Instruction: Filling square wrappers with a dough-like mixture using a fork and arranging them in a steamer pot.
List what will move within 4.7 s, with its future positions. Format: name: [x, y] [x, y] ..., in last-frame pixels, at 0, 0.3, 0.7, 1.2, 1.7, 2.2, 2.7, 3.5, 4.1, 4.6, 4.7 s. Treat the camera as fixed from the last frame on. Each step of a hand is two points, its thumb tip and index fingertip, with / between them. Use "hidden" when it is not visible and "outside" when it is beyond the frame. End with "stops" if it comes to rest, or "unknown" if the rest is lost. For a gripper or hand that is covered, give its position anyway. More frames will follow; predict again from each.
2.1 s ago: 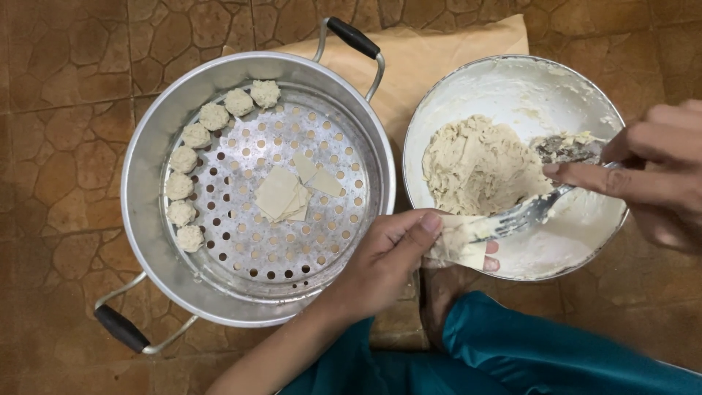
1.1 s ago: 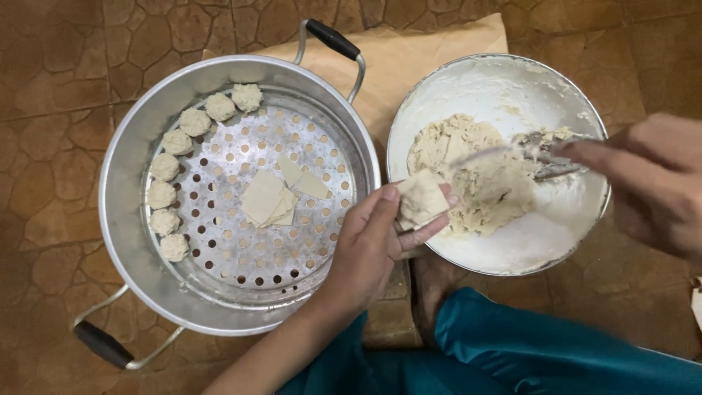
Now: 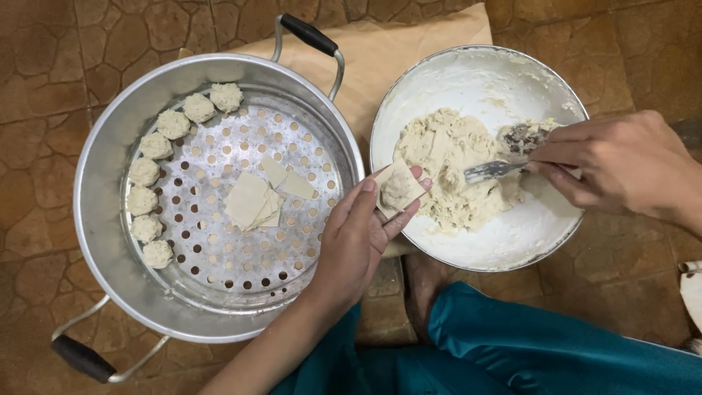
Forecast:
metal fork: [522, 166] [527, 169] [507, 170] [491, 185] [492, 188] [504, 189] [503, 197] [547, 171] [504, 191] [499, 186] [493, 190]
square dumpling wrapper with filling: [398, 188] [398, 188] [410, 198] [423, 217] [427, 223] [434, 222] [435, 238] [415, 210] [408, 208] stops
left hand: [369, 185]/[396, 169] [371, 184]/[399, 167] [382, 191]/[412, 183] [396, 199]/[431, 198] [399, 205]/[435, 199] [408, 213]/[448, 199] [411, 216]/[449, 216] [385, 193]/[425, 184] [389, 192]/[422, 174] [385, 190]/[415, 164] [387, 192]/[417, 167]
right hand: [552, 166]/[550, 158] [552, 164]/[548, 162] [574, 164]/[534, 160] [557, 191]/[495, 170] [549, 178]/[503, 173] [565, 182]/[515, 177] [556, 176]/[506, 181] [591, 190]/[554, 165] [563, 191]/[520, 176] [559, 190]/[514, 167] [551, 200]/[503, 177]

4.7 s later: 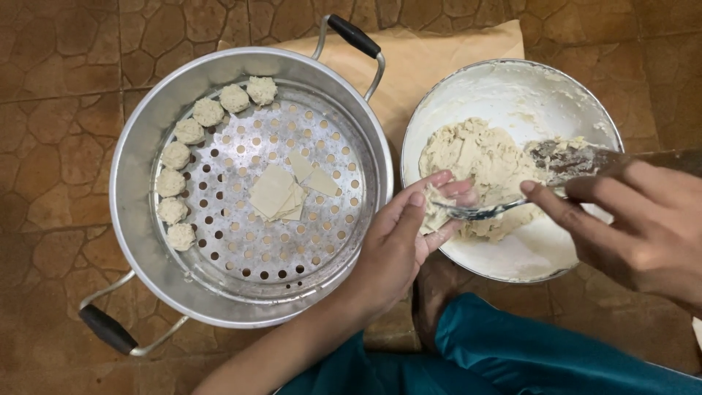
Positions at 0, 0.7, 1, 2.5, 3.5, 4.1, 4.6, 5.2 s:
metal fork: [520, 202] [526, 192] [516, 206] [504, 225] [510, 232] stops
square dumpling wrapper with filling: [435, 210] [438, 207] [432, 230] [418, 225] [411, 227] [416, 234] stops
left hand: [419, 195]/[448, 173] [407, 187]/[453, 167] [410, 172]/[473, 172] [402, 177]/[433, 175] [411, 196]/[421, 166] [420, 204]/[438, 172] [419, 203]/[448, 169] [422, 201]/[443, 168]
right hand: [579, 216]/[532, 190] [588, 202]/[545, 172] [580, 208]/[529, 187] [566, 244]/[522, 210] [575, 245]/[532, 218] [576, 237]/[525, 209] [578, 245]/[532, 220] [574, 225]/[527, 222]

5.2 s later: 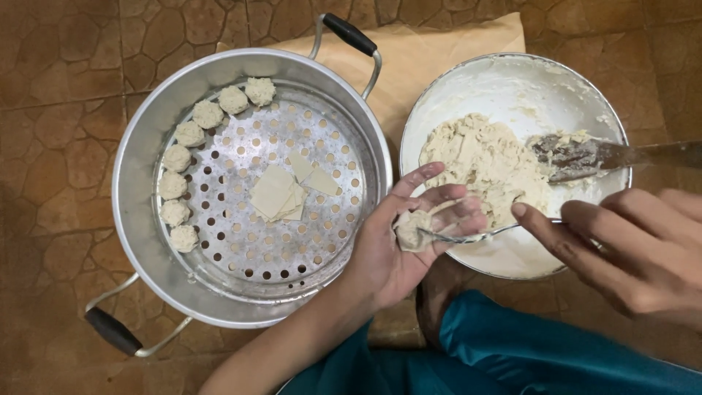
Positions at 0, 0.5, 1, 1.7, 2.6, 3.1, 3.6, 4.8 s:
metal fork: [507, 227] [553, 192] [530, 190] [512, 207] [494, 223] [497, 221] [498, 221] [493, 214]
square dumpling wrapper with filling: [412, 230] [395, 223] [395, 222] [400, 225] [414, 235] [410, 224] [415, 225] [418, 202]
left hand: [417, 200]/[438, 166] [381, 181]/[411, 169] [384, 182]/[409, 170] [387, 180]/[423, 164] [425, 202]/[443, 175] [387, 179]/[432, 173] [408, 178]/[449, 178] [398, 179]/[451, 167]
right hand: [570, 222]/[523, 219] [596, 195]/[584, 186] [554, 195]/[555, 186] [576, 214]/[536, 199] [557, 226]/[511, 211] [560, 244]/[506, 215] [571, 237]/[514, 207] [560, 253]/[504, 212]

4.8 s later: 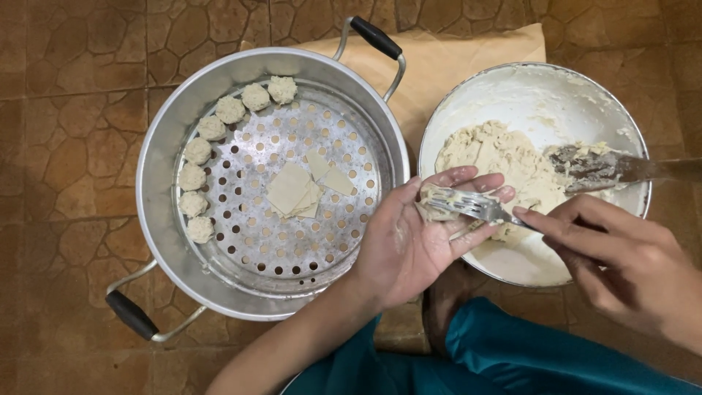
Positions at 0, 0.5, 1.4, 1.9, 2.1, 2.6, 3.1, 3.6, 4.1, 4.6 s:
metal fork: [511, 218] [513, 221] [532, 218] [536, 216] [557, 213] [541, 221] [548, 222] [538, 221] [526, 224] [508, 224]
square dumpling wrapper with filling: [439, 203] [432, 211] [451, 227] [454, 224] [443, 220] [444, 224] [432, 219] [433, 216] [424, 226] [420, 228]
left hand: [419, 179]/[473, 170] [421, 184]/[447, 194] [439, 190]/[501, 199] [447, 208]/[481, 203] [437, 198]/[472, 197] [431, 196]/[490, 199] [430, 188]/[465, 181] [427, 187]/[462, 176] [400, 171]/[453, 161] [427, 201]/[447, 161]
right hand: [579, 260]/[523, 217] [586, 259]/[527, 220] [606, 228]/[562, 207] [613, 221]/[565, 201] [619, 232]/[579, 212] [628, 223]/[576, 202] [625, 226]/[574, 213] [607, 237]/[566, 215] [604, 241]/[553, 213] [593, 249]/[532, 220]

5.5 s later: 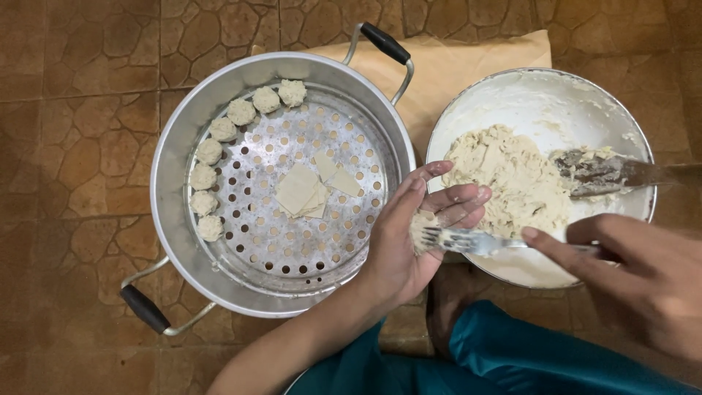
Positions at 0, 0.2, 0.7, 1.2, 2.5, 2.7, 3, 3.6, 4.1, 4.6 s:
metal fork: [513, 244] [528, 237] [533, 234] [526, 238] [537, 200] [521, 200] [518, 202] [569, 202] [512, 227] [529, 227]
square dumpling wrapper with filling: [424, 232] [422, 229] [424, 230] [422, 231] [409, 222] [409, 221] [406, 220] [402, 220] [425, 232] [437, 241]
left hand: [420, 179]/[447, 165] [416, 180]/[446, 159] [431, 196]/[446, 160] [428, 199]/[451, 163] [399, 179]/[431, 169] [403, 182]/[431, 171] [399, 182]/[427, 170] [393, 182]/[419, 170] [425, 187]/[463, 180] [446, 207]/[472, 187]
right hand: [594, 265]/[530, 238] [598, 251]/[549, 229] [603, 247]/[554, 225] [603, 261]/[543, 234] [583, 222]/[564, 190] [565, 220]/[542, 195] [542, 212]/[534, 193] [615, 204]/[588, 202] [590, 244]/[531, 218] [603, 242]/[554, 217]

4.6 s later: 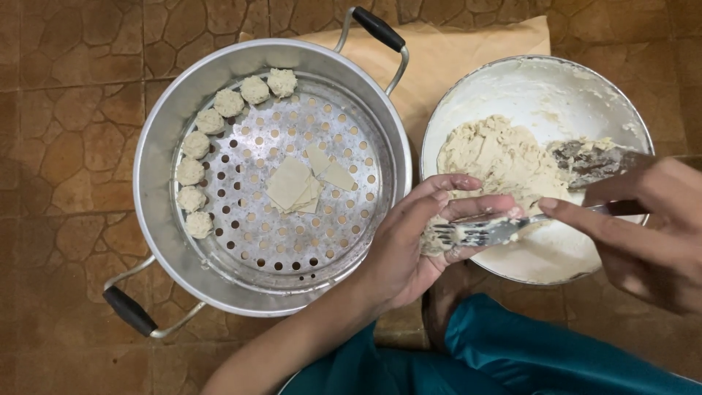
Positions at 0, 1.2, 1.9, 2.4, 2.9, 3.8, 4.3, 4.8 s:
metal fork: [529, 221] [566, 221] [517, 228] [546, 232] [568, 230] [531, 233] [524, 228] [515, 231]
square dumpling wrapper with filling: [435, 236] [432, 237] [431, 233] [431, 231] [434, 232] [426, 225] stops
left hand: [445, 200]/[471, 180] [443, 196]/[476, 184] [435, 185]/[471, 183] [433, 184]/[464, 179] [432, 184]/[472, 197] [396, 169]/[458, 188] [434, 186]/[474, 170] [403, 164]/[455, 165]
right hand: [604, 235]/[555, 211] [613, 206]/[591, 196] [586, 231]/[535, 221] [598, 242]/[571, 222] [601, 253]/[585, 235] [599, 243]/[552, 219] [606, 244]/[549, 217] [592, 252]/[534, 225]

